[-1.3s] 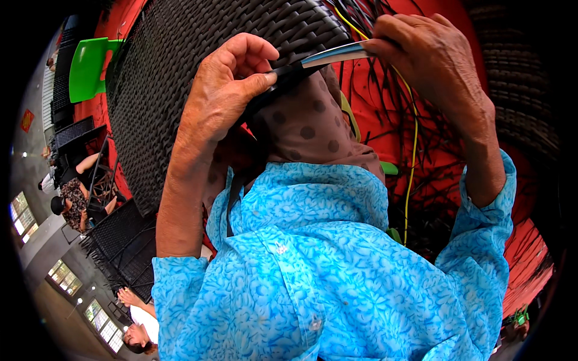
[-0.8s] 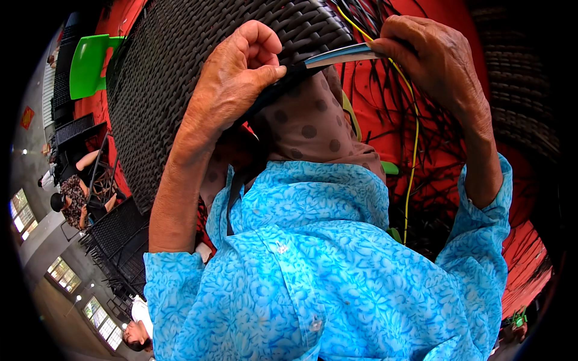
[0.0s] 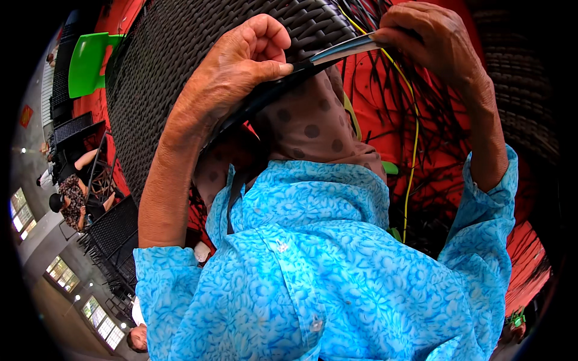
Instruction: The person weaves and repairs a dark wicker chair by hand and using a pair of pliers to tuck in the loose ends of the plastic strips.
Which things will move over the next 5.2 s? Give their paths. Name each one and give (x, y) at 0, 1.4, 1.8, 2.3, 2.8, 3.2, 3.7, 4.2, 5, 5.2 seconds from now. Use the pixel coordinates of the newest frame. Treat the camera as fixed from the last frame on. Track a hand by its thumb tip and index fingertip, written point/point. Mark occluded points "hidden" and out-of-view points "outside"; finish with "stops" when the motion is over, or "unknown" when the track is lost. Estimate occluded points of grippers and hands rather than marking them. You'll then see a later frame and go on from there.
dark wicker chair: (176, 72) (179, 70) (197, 63) (213, 35) (216, 13) (216, 13) (216, 13) (216, 13) (197, 2) (189, 10)
pointed metal weaving tool: (352, 47) (372, 49) (393, 64) (410, 81) (402, 93) (380, 90) (387, 85) (383, 83) (377, 58) (359, 18)
black plastic wicker strip: (301, 66) (320, 51) (327, 32) outside outside (300, 13) (265, 35) (265, 6) (335, 8) (295, 16)
left hand: (292, 65)/(286, 46) (312, 57)/(292, 56) (318, 59)/(327, 42) outside outside outside (168, 12)/(210, 1) outside outside outside
right hand: (383, 37)/(392, 23) (410, 44)/(418, 34) (433, 66)/(444, 59) (429, 101)/(421, 109) (408, 108)/(399, 118) (389, 105)/(378, 111) (387, 103)/(380, 99) (384, 101)/(376, 99) (372, 79)/(363, 78) (357, 49)/(340, 55)

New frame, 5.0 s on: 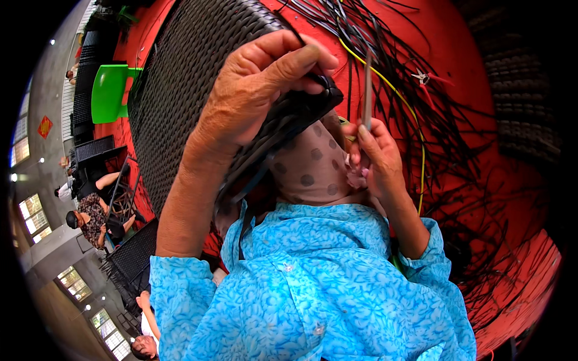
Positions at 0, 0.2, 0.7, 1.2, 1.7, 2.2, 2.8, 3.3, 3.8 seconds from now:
dark wicker chair: (199, 88) (196, 82) (201, 102) (235, 93) (234, 91) (219, 91) (198, 116) (194, 130) (193, 114)
pointed metal weaving tool: (368, 101) (345, 68) (328, 113) (313, 112) (322, 111) (339, 107) (344, 100) (349, 100) (344, 94)
black plastic wicker strip: (312, 77) (281, 87) (255, 164) (251, 161) (248, 160) (250, 159) (260, 158) (269, 152) (240, 143)
left hand: (299, 44)/(321, 50) (250, 48)/(275, 50) (204, 125)/(231, 126) (200, 124)/(228, 119) (197, 121)/(224, 116) (202, 120)/(230, 119) (212, 122)/(240, 118) (224, 117)/(253, 114) (268, 145)/(272, 115)
right hand: (364, 123)/(356, 122) (344, 100)/(331, 105) (325, 149)/(321, 149) (332, 142)/(307, 139) (336, 140)/(314, 137) (320, 161)/(321, 132) (316, 158)/(329, 124) (318, 152)/(334, 119) (319, 146)/(331, 126)

